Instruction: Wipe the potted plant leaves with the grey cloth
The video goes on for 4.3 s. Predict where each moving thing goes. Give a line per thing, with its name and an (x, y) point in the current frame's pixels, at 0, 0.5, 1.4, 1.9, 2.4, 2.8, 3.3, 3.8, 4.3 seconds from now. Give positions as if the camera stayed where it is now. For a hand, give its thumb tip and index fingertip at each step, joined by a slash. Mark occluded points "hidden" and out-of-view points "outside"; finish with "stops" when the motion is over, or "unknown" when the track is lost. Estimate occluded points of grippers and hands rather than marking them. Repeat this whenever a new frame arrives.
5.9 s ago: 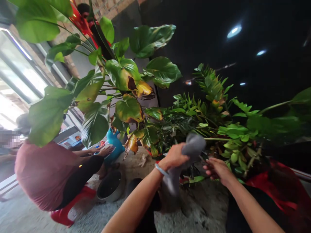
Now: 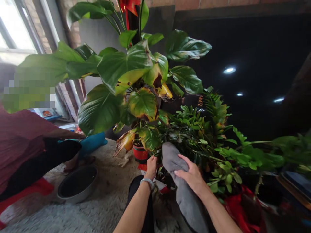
grey cloth: (181, 181) (197, 186) (168, 171) (168, 166) (174, 171) (188, 199) (220, 186) (211, 197) (206, 204)
right hand: (178, 174)/(176, 157) (192, 167)/(194, 158) (162, 161)/(165, 143) (163, 160)/(164, 143) (168, 165)/(169, 146) (179, 184)/(174, 160) (215, 163)/(218, 150) (207, 181)/(210, 163) (204, 190)/(202, 172)

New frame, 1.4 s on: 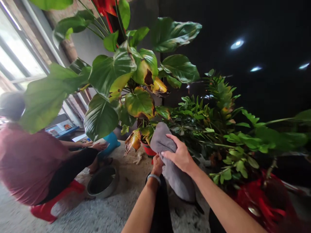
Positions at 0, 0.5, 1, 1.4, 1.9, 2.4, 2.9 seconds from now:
grey cloth: (172, 163) (173, 158) (178, 163) (193, 187) (226, 173) (217, 183) (212, 190)
right hand: (165, 155)/(167, 138) (167, 154)/(166, 137) (172, 158)/(171, 140) (183, 175)/(177, 153) (218, 151)/(222, 136) (211, 169)/(214, 151) (209, 178)/(208, 161)

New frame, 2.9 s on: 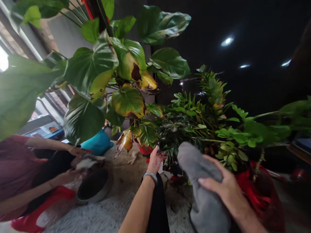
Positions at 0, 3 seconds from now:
grey cloth: (204, 189) (163, 167)
left hand: (158, 145)/(159, 147) (159, 152)/(157, 157)
right hand: (200, 177)/(199, 159) (163, 165)/(161, 148)

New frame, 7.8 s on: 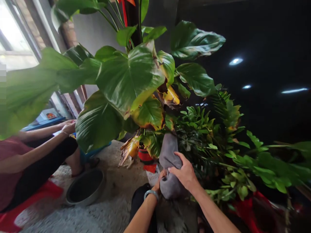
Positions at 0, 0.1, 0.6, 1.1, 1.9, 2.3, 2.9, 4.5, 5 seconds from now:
grey cloth: (170, 167) (171, 188) (170, 192) (176, 182) (215, 219) (194, 220) (199, 225) (192, 218) (185, 207)
right hand: (173, 171)/(172, 155) (176, 189)/(172, 169) (172, 189)/(170, 168) (179, 187)/(178, 168) (220, 201)/(221, 182) (202, 211)/(200, 192) (205, 214)/(199, 191) (194, 207)/(191, 187) (187, 204)/(182, 179)

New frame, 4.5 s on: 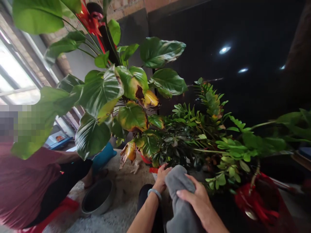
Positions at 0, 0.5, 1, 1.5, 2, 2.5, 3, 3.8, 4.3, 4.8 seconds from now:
grey cloth: (180, 199) (174, 192) (176, 193) (175, 198) (176, 198) (182, 175) (187, 154) (187, 166) (166, 164) (156, 184)
right hand: (180, 189)/(180, 175) (175, 188)/(172, 169) (181, 196)/(175, 176) (177, 190)/(173, 172) (187, 202)/(179, 179) (198, 161)/(199, 167) (198, 172)/(198, 175) (200, 173)/(202, 178) stops

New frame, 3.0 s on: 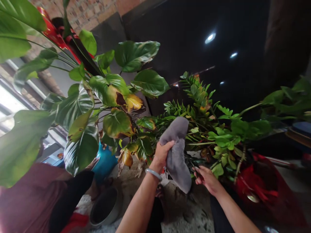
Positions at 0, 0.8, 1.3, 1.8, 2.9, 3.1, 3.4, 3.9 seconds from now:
grey cloth: (177, 152) (176, 165) (156, 167) (150, 188) (161, 190) (167, 160) (182, 182) (188, 181)
left hand: (178, 147)/(176, 143) (176, 162)/(178, 154) (156, 165)/(156, 157) (150, 174)/(149, 171) (163, 183)/(163, 174) (166, 160)/(164, 154) (183, 175)/(183, 162) (187, 176)/(190, 162)
right hand: (193, 167)/(194, 170) (195, 168)/(197, 173) (194, 170)/(198, 172) (194, 170)/(199, 173) (196, 170)/(200, 173) (196, 169)/(199, 172) (197, 170)/(199, 170) (198, 170)/(201, 172)

